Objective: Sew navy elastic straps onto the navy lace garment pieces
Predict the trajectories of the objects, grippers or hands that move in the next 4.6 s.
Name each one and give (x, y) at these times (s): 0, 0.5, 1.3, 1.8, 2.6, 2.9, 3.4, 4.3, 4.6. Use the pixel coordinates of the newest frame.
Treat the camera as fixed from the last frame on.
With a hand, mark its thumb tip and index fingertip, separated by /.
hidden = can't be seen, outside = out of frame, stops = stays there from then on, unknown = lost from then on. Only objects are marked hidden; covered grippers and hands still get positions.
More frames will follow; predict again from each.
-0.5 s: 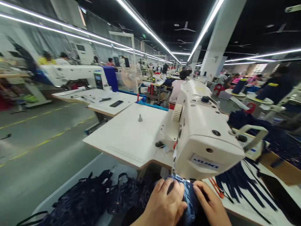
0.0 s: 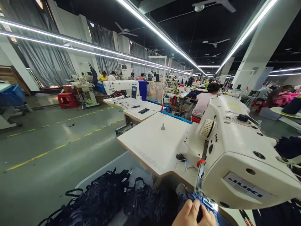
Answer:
navy lace bra with straps: (193, 206) (198, 206) (210, 211) (209, 209) (207, 205) (206, 204) (205, 205) outside outside
left hand: (202, 214)/(210, 211) (181, 200)/(189, 188) (200, 218)/(217, 217) (198, 212)/(216, 211) (202, 219)/(216, 209) (199, 217)/(213, 206) (198, 216)/(212, 207) outside (180, 220)/(169, 225)

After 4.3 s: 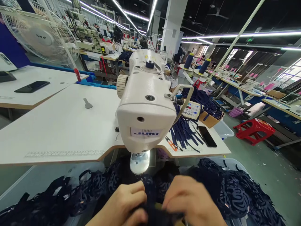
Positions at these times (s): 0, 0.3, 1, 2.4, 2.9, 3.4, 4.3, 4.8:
navy lace bra with straps: (153, 200) (155, 190) (133, 182) (142, 191) (148, 183) (147, 184) (143, 188) (141, 186)
left hand: (147, 211)/(140, 213) (116, 193)/(107, 205) (64, 166)/(51, 172) unknown
right hand: (171, 212)/(166, 215) (205, 150)/(203, 149) (179, 156)/(179, 155) (142, 177)/(141, 178) (147, 176)/(141, 171) (160, 163)/(155, 161) (147, 187)/(146, 182) (150, 176)/(150, 182)

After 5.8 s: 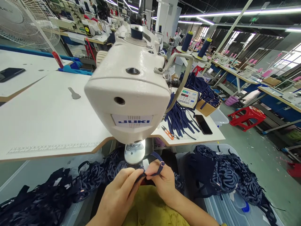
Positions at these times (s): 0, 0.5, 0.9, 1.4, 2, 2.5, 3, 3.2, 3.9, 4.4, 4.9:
navy lace bra with straps: (139, 175) (140, 174) (134, 166) (131, 156) (133, 153) (130, 153) (128, 153) (127, 154) (126, 153) (132, 155) (126, 178)
left hand: (139, 181)/(142, 172) (139, 180)/(142, 174) (137, 169)/(137, 164) (131, 171)/(140, 160) (138, 164)/(140, 151) (139, 161)/(141, 148) (140, 159)/(141, 147) (139, 159)/(140, 147) (138, 161)/(139, 148) (131, 162)/(115, 153) (98, 168)/(94, 161)
right hand: (148, 174)/(145, 176) (145, 177)/(144, 176) (140, 162)/(138, 161) (138, 152)/(141, 141) (144, 138)/(143, 140) (141, 134)/(137, 134) (142, 133)/(136, 133) (142, 134)/(137, 134) (142, 134)/(136, 133) (146, 136)/(145, 139) (165, 192)/(170, 192)

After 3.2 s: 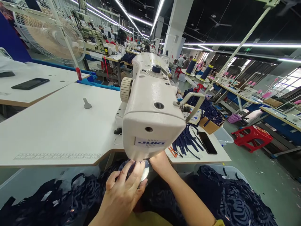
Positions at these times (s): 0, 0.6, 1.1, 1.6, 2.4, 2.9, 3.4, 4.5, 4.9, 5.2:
navy lace bra with straps: (132, 169) (131, 169) (137, 171) (127, 199) (111, 187) outside outside hidden hidden hidden
navy lace bra piece: hidden hidden hidden hidden (155, 200) (153, 194) (158, 191) outside outside (152, 194)
left hand: (144, 177)/(146, 164) (142, 179)/(145, 164) (133, 179)/(120, 167) (98, 183)/(95, 174) (90, 195)/(88, 187) outside outside (114, 219)/(114, 224) (130, 207)/(126, 203) (137, 183)/(135, 171)
right hand: (147, 149)/(142, 148) (147, 149)/(141, 147) (153, 152)/(151, 155) (170, 220)/(175, 221) (157, 196)/(155, 196) (158, 190)/(157, 190) (159, 181)/(159, 181) outside/(117, 218) outside/(129, 215) (151, 177)/(152, 179)

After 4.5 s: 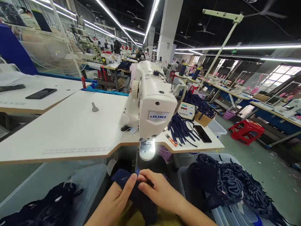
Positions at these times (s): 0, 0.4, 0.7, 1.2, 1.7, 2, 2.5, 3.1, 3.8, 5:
navy lace bra piece: (139, 193) (147, 185) (160, 164) (160, 159) (160, 158) (161, 157) (158, 155) (158, 155) (158, 156) (157, 163)
left hand: (135, 176)/(134, 186) (146, 167)/(141, 170) (148, 155)/(145, 149) (148, 160)/(150, 151) (147, 160)/(151, 149) (146, 159)/(151, 149) (146, 159)/(150, 149) (146, 159)/(149, 149) (146, 159)/(148, 147) (147, 161)/(156, 150)
right hand: (141, 186)/(136, 179) (147, 180)/(145, 174) (158, 152)/(158, 155) (158, 148)/(157, 146) (156, 143)/(151, 143) (156, 143)/(151, 144) (155, 142)/(155, 147) (155, 143)/(155, 147) (157, 144)/(155, 142) (155, 145)/(156, 145)

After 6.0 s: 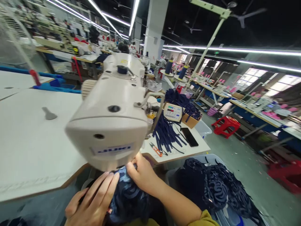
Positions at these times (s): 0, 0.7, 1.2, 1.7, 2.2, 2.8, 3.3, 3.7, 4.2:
navy lace bra piece: (126, 195) (127, 196) (127, 198) (130, 197) (124, 198) (127, 192) (129, 188) (128, 185) (128, 185)
navy elastic strap: hidden (159, 138) (162, 145) (150, 149) (143, 158) (144, 156) (146, 152) (147, 149) hidden
right hand: (130, 164)/(130, 162) (156, 130)/(156, 130) (162, 138)/(161, 135) (146, 159)/(145, 158) (132, 167)/(129, 161) (130, 169)/(130, 166) (131, 162)/(131, 163) (130, 163)/(129, 162) (128, 158)/(123, 160)

